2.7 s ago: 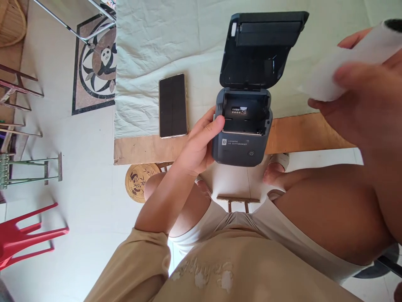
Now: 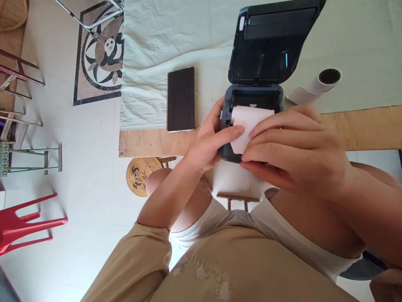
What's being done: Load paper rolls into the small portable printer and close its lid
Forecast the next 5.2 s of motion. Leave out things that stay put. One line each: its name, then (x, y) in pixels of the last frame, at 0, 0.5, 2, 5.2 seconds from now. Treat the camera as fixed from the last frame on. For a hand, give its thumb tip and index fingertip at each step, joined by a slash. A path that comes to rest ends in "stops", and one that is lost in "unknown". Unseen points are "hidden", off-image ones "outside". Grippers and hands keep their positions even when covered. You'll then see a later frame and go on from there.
black portable printer: (251, 120) (260, 126) (258, 126) (254, 125)
paper roll with wide black core: (316, 87) (316, 87) (316, 87) (279, 112)
paper roll with narrow core: (250, 127) hidden (267, 158) outside
left hand: (250, 119)/(239, 97) (256, 127)/(242, 94) (240, 102)/(245, 111) (248, 102)/(247, 102)
right hand: (244, 152)/(253, 160) (376, 75)/(346, 5) (262, 149)/(260, 91) (265, 121)/(262, 101)

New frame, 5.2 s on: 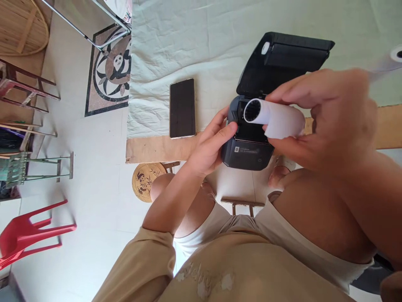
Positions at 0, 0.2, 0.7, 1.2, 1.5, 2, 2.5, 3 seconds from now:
black portable printer: (250, 130) (251, 131) (253, 131) (255, 132) (256, 133) (255, 133) (257, 134) (258, 131)
paper roll with wide black core: (274, 117) (273, 113) (255, 140) (258, 142) (256, 158) (255, 158) (254, 159) (255, 152)
left hand: (242, 110)/(244, 109) (242, 111)/(244, 109) (247, 129)/(246, 106) (252, 141)/(240, 101) (259, 148)/(246, 104) (252, 135)/(246, 109) (239, 115)/(242, 108) (235, 108)/(242, 107)
right hand: (261, 126)/(257, 107) (274, 119)/(264, 105) (250, 150)/(251, 151) (397, 60)/(337, 21) (283, 107)/(275, 86) (256, 146)/(251, 105) (262, 151)/(258, 110) (273, 137)/(271, 101)

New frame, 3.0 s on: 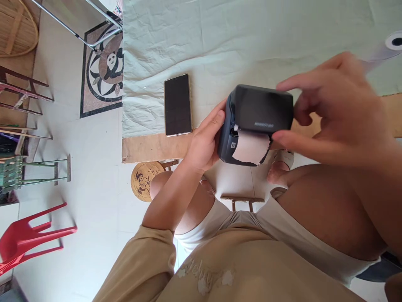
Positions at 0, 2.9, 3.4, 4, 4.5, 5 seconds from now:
paper roll with wide black core: (251, 147) (311, 84) stops
paper roll with narrow core: (382, 50) hidden hidden (270, 111) (251, 135) (253, 153)
left hand: (230, 102)/(237, 101) (237, 100)/(238, 100) (240, 103)/(238, 101) (243, 107)/(237, 101) (248, 129)/(238, 98) (243, 151)/(240, 100)

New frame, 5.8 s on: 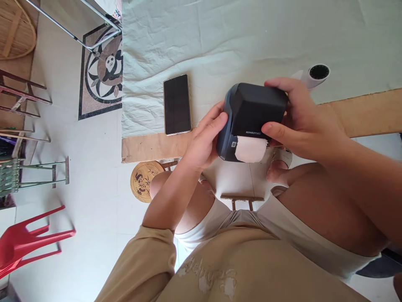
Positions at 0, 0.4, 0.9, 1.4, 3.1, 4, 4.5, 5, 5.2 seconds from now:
paper roll with wide black core: (311, 78) (311, 78) (311, 78) (311, 78) (311, 78) (323, 83) (263, 104) (249, 121) (248, 128)
paper roll with narrow core: (251, 149) (244, 146) (241, 142) (250, 123) (377, 47) stops
left hand: (232, 106)/(240, 107) (223, 99)/(235, 106) (212, 90)/(237, 112) (240, 112)/(242, 108) (242, 109)/(241, 110) (239, 103)/(242, 110) (239, 103)/(239, 113) (236, 107)/(239, 112) (249, 123)/(236, 107)
right hand: (260, 131)/(253, 89) (253, 137)/(255, 76) (253, 134)/(261, 91) (261, 107)/(264, 101) (289, 96)/(308, 51) (292, 102)/(299, 42) (258, 113)/(255, 98) (244, 132)/(237, 131) (268, 127)/(254, 120)

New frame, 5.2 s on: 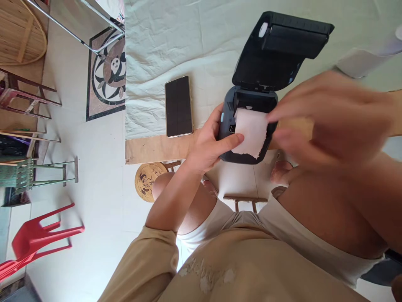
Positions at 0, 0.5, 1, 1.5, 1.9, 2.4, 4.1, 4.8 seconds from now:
paper roll with wide black core: (251, 130) (252, 147) (248, 152) (246, 153) (251, 142) (255, 128) (317, 75) (317, 75)
paper roll with narrow core: (376, 50) (376, 50) (376, 50) (376, 50) (376, 50) (376, 50) (374, 48) (339, 67)
left hand: (251, 126)/(238, 108) (252, 140)/(237, 104) (246, 116)/(244, 112) (229, 102)/(232, 111) (230, 106)/(241, 106) (244, 108)/(246, 106) (238, 102)/(240, 107) (239, 103)/(241, 104)
right hand: (270, 131)/(256, 122) (288, 79)/(287, 45) (250, 140)/(246, 98) (253, 146)/(249, 101) (275, 117)/(270, 94) (260, 117)/(256, 115) (338, 70)/(364, 37) (314, 85)/(319, 65)

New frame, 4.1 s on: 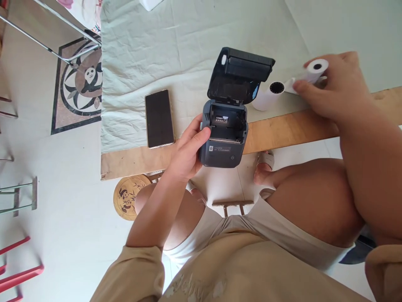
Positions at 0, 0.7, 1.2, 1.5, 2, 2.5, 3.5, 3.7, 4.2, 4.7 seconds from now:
paper roll with narrow core: (310, 74) (289, 87) (291, 95) (321, 78) (316, 80) (316, 73) (239, 124) (229, 113) (218, 139) (227, 145)
left hand: (211, 116)/(216, 119) (212, 117)/(216, 117) (212, 117)/(215, 118) (214, 117)/(217, 115) (214, 118)/(218, 115) (216, 119)/(216, 114) (212, 119)/(214, 116) (213, 120)/(214, 117) (212, 125)/(213, 117) (230, 152)/(215, 113)
right hand: (290, 88)/(304, 65) (275, 99)/(277, 84) (280, 101)/(277, 82) (306, 72)/(310, 72) (295, 73)/(301, 70) (308, 71)/(310, 68) (233, 131)/(227, 111) (234, 118)/(230, 112) (225, 141)/(230, 150) (262, 98)/(256, 81)

